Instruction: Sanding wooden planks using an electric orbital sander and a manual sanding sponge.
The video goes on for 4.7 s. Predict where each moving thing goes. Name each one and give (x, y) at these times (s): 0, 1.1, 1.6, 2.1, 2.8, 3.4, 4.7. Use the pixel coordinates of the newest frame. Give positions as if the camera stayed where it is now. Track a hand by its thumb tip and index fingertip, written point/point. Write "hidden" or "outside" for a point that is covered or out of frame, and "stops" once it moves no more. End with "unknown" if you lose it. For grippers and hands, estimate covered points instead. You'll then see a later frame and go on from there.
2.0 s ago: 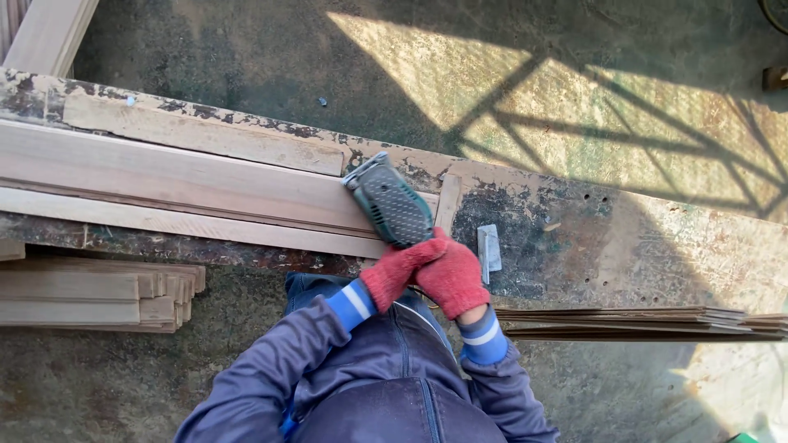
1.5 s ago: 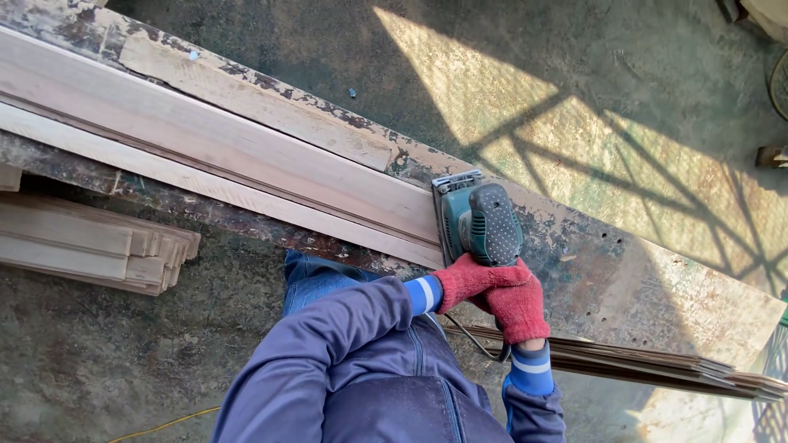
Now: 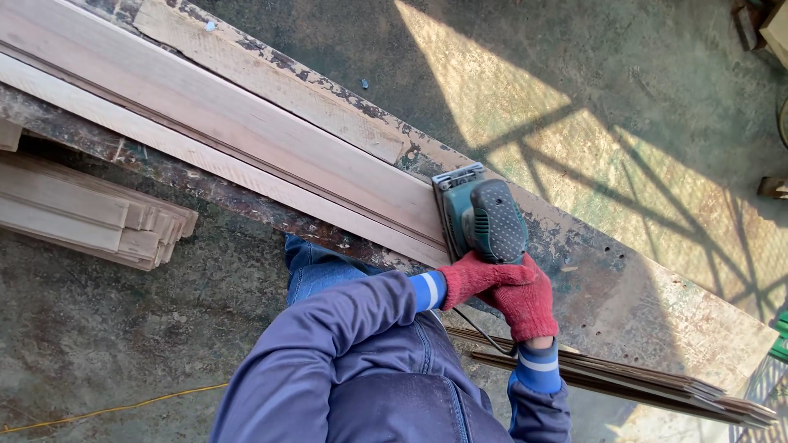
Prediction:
teal electric orbital sander: (484, 218) (292, 148) (141, 68) (270, 120) (467, 216) (478, 223) (54, 46)
left hand: (550, 274)/(514, 253) (359, 186)/(366, 179) (250, 141)/(264, 149) (339, 188)/(349, 193) (522, 280)/(491, 257) (536, 287)/(506, 271) (127, 73)/(192, 90)
right hand: (494, 269)/(501, 260) (321, 195)/(332, 187) (246, 150)/(263, 147) (302, 169)/(308, 165) (473, 272)/(474, 259) (492, 274)/(498, 271) (26, 87)/(82, 90)

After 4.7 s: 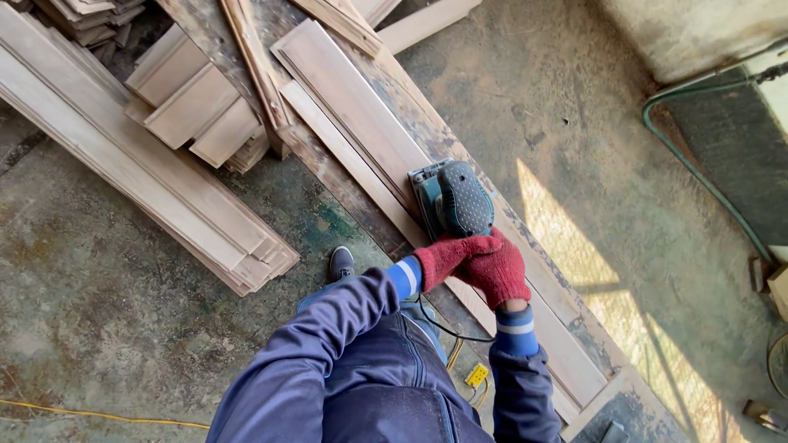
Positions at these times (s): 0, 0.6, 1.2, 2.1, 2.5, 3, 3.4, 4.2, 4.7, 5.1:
teal electric orbital sander: (456, 202) (442, 165) (548, 294) (518, 260) (447, 162) (356, 54) (320, 36) (453, 177) (529, 289) (562, 331)
left hand: (503, 241)/(493, 241) (489, 193)/(474, 192) (599, 353)/(570, 334) (572, 312)/(538, 302) (490, 202)/(475, 207) (399, 73)/(400, 94) (366, 88)/(370, 104) (452, 222)/(454, 230) (537, 339)/(531, 333) (581, 396)/(564, 381)
right hand: (475, 244)/(473, 240) (459, 200)/(467, 205) (551, 336)/(552, 337) (520, 319)/(528, 316) (455, 197)/(462, 200) (368, 70)/(376, 80) (351, 81)/(362, 86) (474, 224)/(467, 221) (536, 342)/(528, 333) (565, 383)/(559, 370)

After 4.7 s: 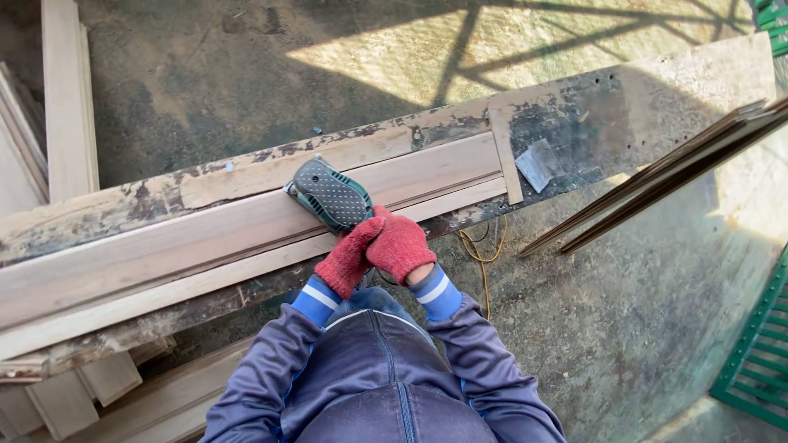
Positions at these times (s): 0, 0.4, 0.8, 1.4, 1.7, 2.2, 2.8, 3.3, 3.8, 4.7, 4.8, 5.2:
teal electric orbital sander: (331, 197) (391, 184) (449, 166) (545, 127) (606, 120) (632, 115) (623, 119) (617, 115) stops
gray-blue sanding sponge: (536, 166) (536, 166) (536, 166) (536, 166) (536, 166) (536, 166) (536, 166) (536, 166) (526, 169) (458, 166) (462, 164) (372, 186)
left hand: (378, 219)/(379, 214) (444, 210)/(437, 206) (529, 177)/(496, 180) (614, 144)/(590, 151) (654, 158)/(628, 156) (468, 173)/(471, 180) (480, 162)/(483, 166) (469, 171)/(474, 175) (401, 190)/(402, 187) (226, 205)/(202, 180) (227, 206)/(202, 180) (226, 199)/(201, 174)
right hand: (373, 228)/(372, 222) (428, 217)/(425, 205) (488, 199)/(487, 193) (582, 154)/(581, 152) (621, 155)/(627, 155) (628, 145)/(640, 144) (618, 149)/(633, 143) (611, 145)/(631, 144) (526, 175)/(542, 150) (416, 164)/(453, 145) (431, 162)/(459, 146) (347, 197)/(346, 180)

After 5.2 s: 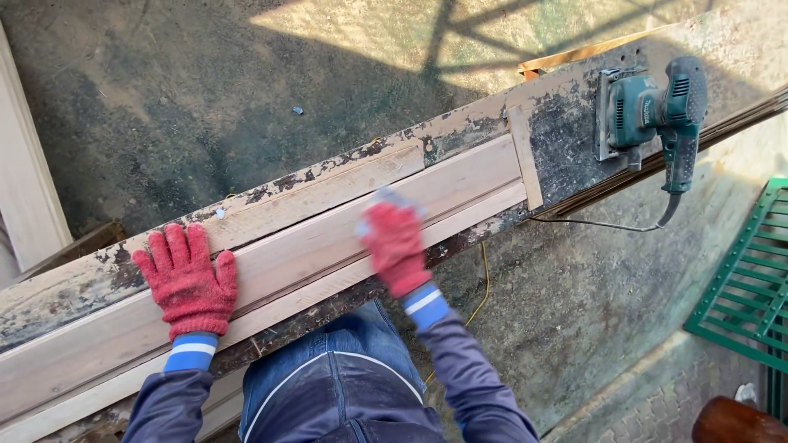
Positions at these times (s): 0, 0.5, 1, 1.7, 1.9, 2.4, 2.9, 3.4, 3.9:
gray-blue sanding sponge: (389, 212) (375, 218) (354, 227) (483, 154) (433, 173) (448, 170) (442, 177) (439, 174) (425, 183)
right hand: (364, 231)/(363, 214) (360, 230)/(361, 209) (349, 240)/(352, 202) (451, 174)/(467, 145) (427, 183)/(439, 154) (440, 191)/(449, 160) (426, 197)/(442, 168) (433, 193)/(446, 164) (413, 199)/(428, 171)

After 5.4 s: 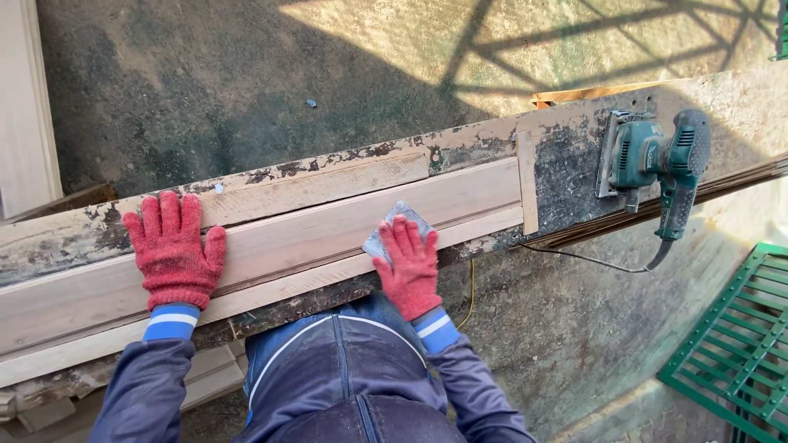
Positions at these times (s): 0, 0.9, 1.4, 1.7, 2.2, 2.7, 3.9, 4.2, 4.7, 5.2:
gray-blue sanding sponge: (398, 234) (454, 221) (447, 221) (406, 214) (399, 207) (409, 219) (506, 174) (429, 196) (395, 234) (431, 225)
right hand: (383, 251)/(395, 219) (423, 235)/(420, 222) (424, 232)/(425, 216) (387, 232)/(386, 218) (379, 231)/(371, 207) (395, 233)/(387, 214) (472, 183)/(490, 160) (410, 206)/(424, 178) (379, 248)/(387, 216) (412, 236)/(425, 208)

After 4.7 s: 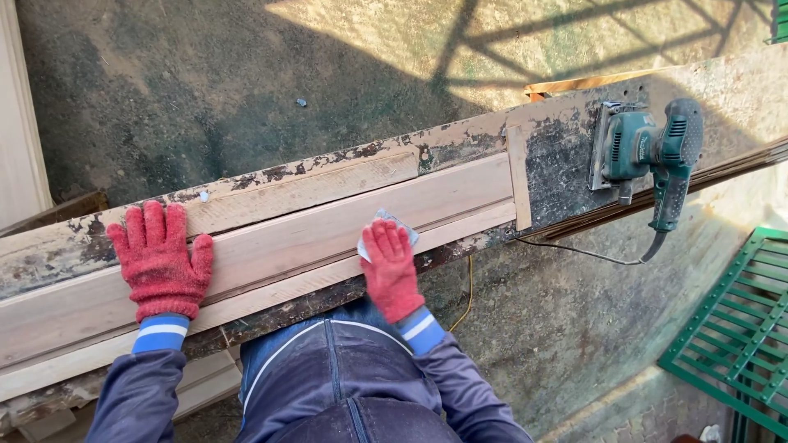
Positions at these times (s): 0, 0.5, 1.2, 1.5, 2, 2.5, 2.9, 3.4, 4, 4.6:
gray-blue sanding sponge: (387, 235) (422, 225) (495, 188) (432, 201) (273, 260) (334, 225) (203, 266) (36, 343) (39, 343) (27, 343)
left hand: (207, 240)/(175, 209) (207, 237)/(175, 208) (208, 234)/(174, 202) (209, 236)/(176, 205) (207, 240)/(173, 207) outside outside outside outside outside
right hand: (371, 250)/(378, 218) (404, 236)/(415, 208) (466, 194)/(482, 178) (402, 224)/(402, 204) (263, 292)/(252, 255) (318, 232)/(338, 211) (187, 291)/(180, 259) (31, 382)/(5, 341) (25, 391)/(16, 341) (21, 393)/(7, 352)

